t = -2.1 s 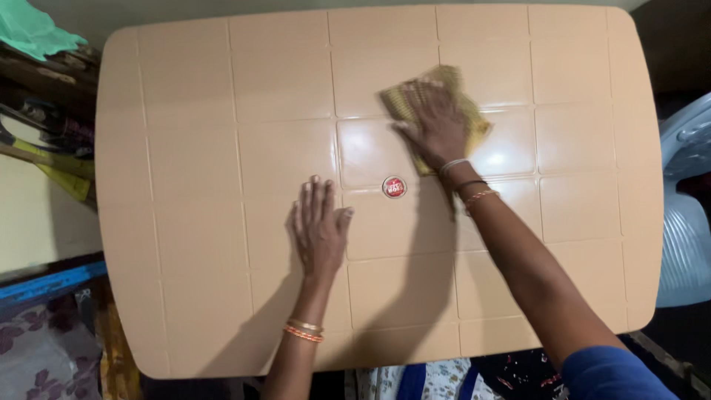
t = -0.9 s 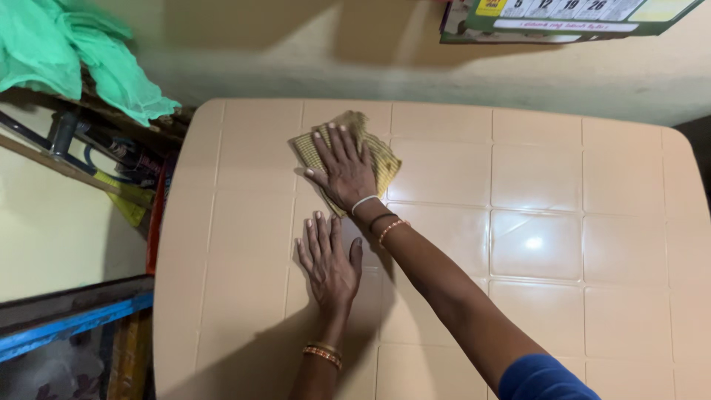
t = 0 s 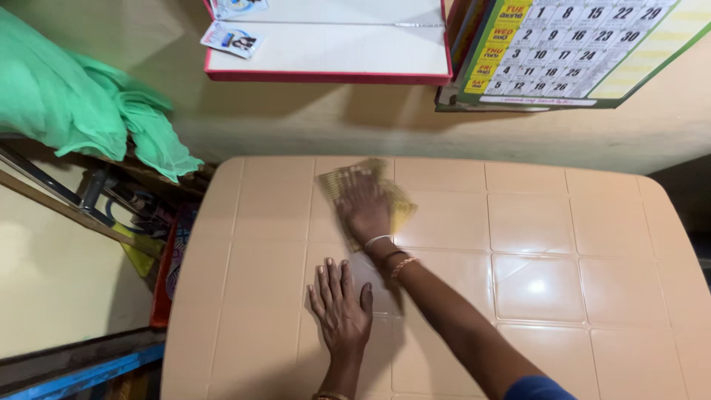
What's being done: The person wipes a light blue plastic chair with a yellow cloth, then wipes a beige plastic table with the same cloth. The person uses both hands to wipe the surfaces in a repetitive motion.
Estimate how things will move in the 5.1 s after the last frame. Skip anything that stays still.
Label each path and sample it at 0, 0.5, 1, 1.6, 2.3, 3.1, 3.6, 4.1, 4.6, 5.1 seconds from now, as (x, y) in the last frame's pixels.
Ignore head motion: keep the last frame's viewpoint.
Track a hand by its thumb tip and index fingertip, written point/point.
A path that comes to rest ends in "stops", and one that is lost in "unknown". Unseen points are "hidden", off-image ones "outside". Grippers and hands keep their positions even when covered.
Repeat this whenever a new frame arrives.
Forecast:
yellow checked cloth: (366, 200) (403, 183) (563, 244) (386, 257) (620, 331) (579, 370) (583, 211) (661, 262) (699, 395) outside
left hand: (367, 285)/(343, 261) (362, 285)/(338, 262) (355, 281)/(331, 258) (351, 286)/(333, 262) (356, 278)/(331, 256) (529, 295)/(508, 267) (529, 297)/(506, 268) (536, 297)/(513, 269) (537, 321)/(520, 288) outside
right hand: (340, 201)/(347, 173) (375, 185)/(378, 155) (539, 228)/(561, 212) (359, 271)/(356, 240) (590, 307)/(621, 290) (539, 363)/(548, 327) (553, 206)/(568, 180) (631, 249)/(653, 226) (668, 376)/(692, 352) outside

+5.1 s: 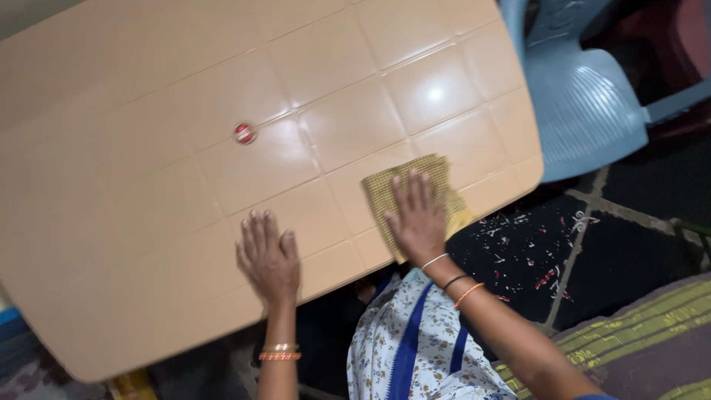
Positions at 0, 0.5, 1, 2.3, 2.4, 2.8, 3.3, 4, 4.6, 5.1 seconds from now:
yellow checked cloth: (416, 207) (332, 206) (444, 211) (335, 209) (351, 197) outside (179, 113) (400, 88) (181, 16) outside
left hand: (291, 232)/(269, 211) (255, 251)/(252, 233) (289, 177)/(269, 157) (250, 167)/(227, 151) (253, 166)/(230, 150) (261, 162)/(235, 145) (247, 169)/(206, 151) (174, 170)/(147, 154) (179, 172)/(149, 156) (179, 175)/(150, 162)
right hand: (386, 212)/(397, 177) (307, 225)/(302, 190) (415, 218)/(422, 183) (319, 239)/(296, 211) (335, 227)/(315, 198) outside (168, 152)/(138, 124) (368, 100)/(371, 64) (156, 33)/(141, 0) (215, 0)/outside

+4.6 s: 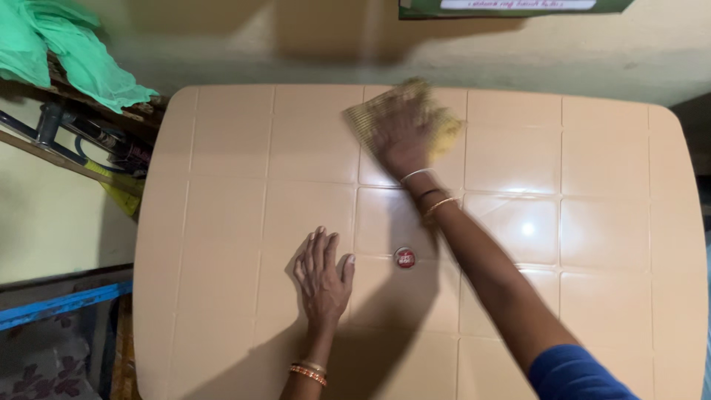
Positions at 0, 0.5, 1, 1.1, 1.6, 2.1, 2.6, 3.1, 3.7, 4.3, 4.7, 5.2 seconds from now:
yellow checked cloth: (402, 127) (476, 122) (641, 275) (603, 302) (558, 193) (644, 238) (633, 309) (606, 143) (476, 192) (514, 202) (402, 133) (414, 119)
left hand: (351, 258)/(332, 235) (348, 260)/(330, 240) (349, 258)/(331, 239) (349, 259)/(341, 242) (560, 212)/(538, 173) (644, 254)/(638, 220) (624, 333)/(617, 292) (598, 155)/(595, 120) (459, 212)/(456, 179) (494, 213)/(496, 186) (384, 149)/(376, 123) (405, 136)/(391, 109)
right hand: (375, 133)/(376, 106) (442, 129)/(451, 96) (602, 262)/(630, 236) (566, 300)/(591, 272) (518, 196)/(531, 160) (621, 247)/(647, 213) (616, 311)/(640, 280) (587, 144)/(604, 111) (462, 203)/(467, 167) (501, 209)/(512, 177) (388, 142)/(386, 110) (408, 130)/(405, 101)

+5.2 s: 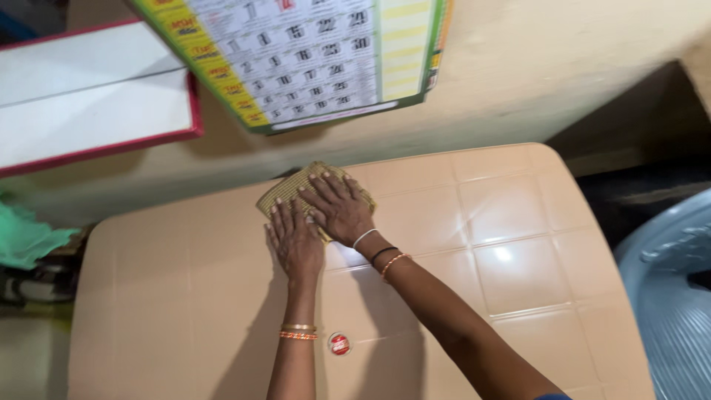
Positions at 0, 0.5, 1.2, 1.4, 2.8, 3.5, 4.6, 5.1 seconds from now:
yellow checked cloth: (317, 201) (496, 179) outside (589, 378) (360, 268) (594, 382) (302, 398) outside
left hand: (312, 219)/(293, 197) (484, 191)/(480, 163) outside/(584, 390) (559, 378)/(572, 350) (354, 295)/(337, 265) (568, 393)/(576, 357) outside outside
right hand: (314, 213)/(303, 188) (490, 187)/(494, 159) outside/(600, 386) (572, 376)/(597, 348) (358, 282)/(348, 254) (582, 385)/(604, 357) outside/(257, 392) outside/(384, 399)

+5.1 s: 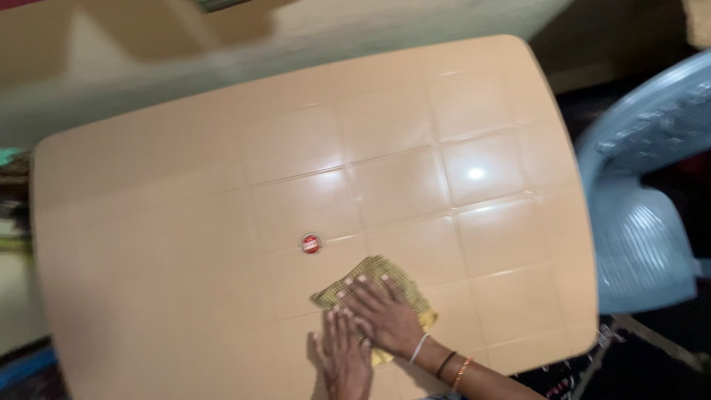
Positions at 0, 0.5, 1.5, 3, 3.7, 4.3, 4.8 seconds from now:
yellow checked cloth: (375, 307) (549, 278) (286, 344) (504, 95) (279, 210) (526, 182) (384, 265)
left hand: (369, 339)/(347, 313) (530, 300)/(522, 264) (287, 380)/(253, 365) (273, 230)/(240, 220) (265, 232)/(240, 216) (274, 229)/(258, 217) (322, 245)/(310, 227)
right hand: (354, 321)/(340, 292) (525, 276)/(531, 244) (269, 383)/(240, 353) (488, 80)/(503, 59) (255, 233)/(240, 202) (504, 174)/(524, 148) (362, 279)/(358, 244)

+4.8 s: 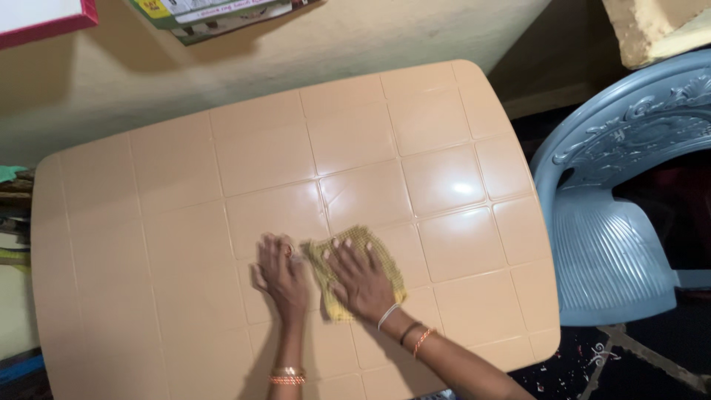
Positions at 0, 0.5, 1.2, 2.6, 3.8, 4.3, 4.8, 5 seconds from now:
yellow checked cloth: (354, 273) (355, 266) (384, 101) (487, 323) (408, 207) (393, 327) (343, 154) (308, 130)
left hand: (295, 255)/(284, 238) (352, 279)/(332, 257) (387, 99)/(360, 79) (420, 246)/(418, 232) (347, 202)/(326, 185) (345, 198)/(338, 185) (232, 223)/(215, 204) (238, 225)/(221, 207)
right hand: (333, 287)/(329, 253) (336, 281)/(326, 250) (373, 103)/(365, 73) (461, 340)/(468, 297) (393, 226)/(375, 197) (376, 352)/(361, 314) (315, 160)/(320, 124) (280, 128)/(287, 97)

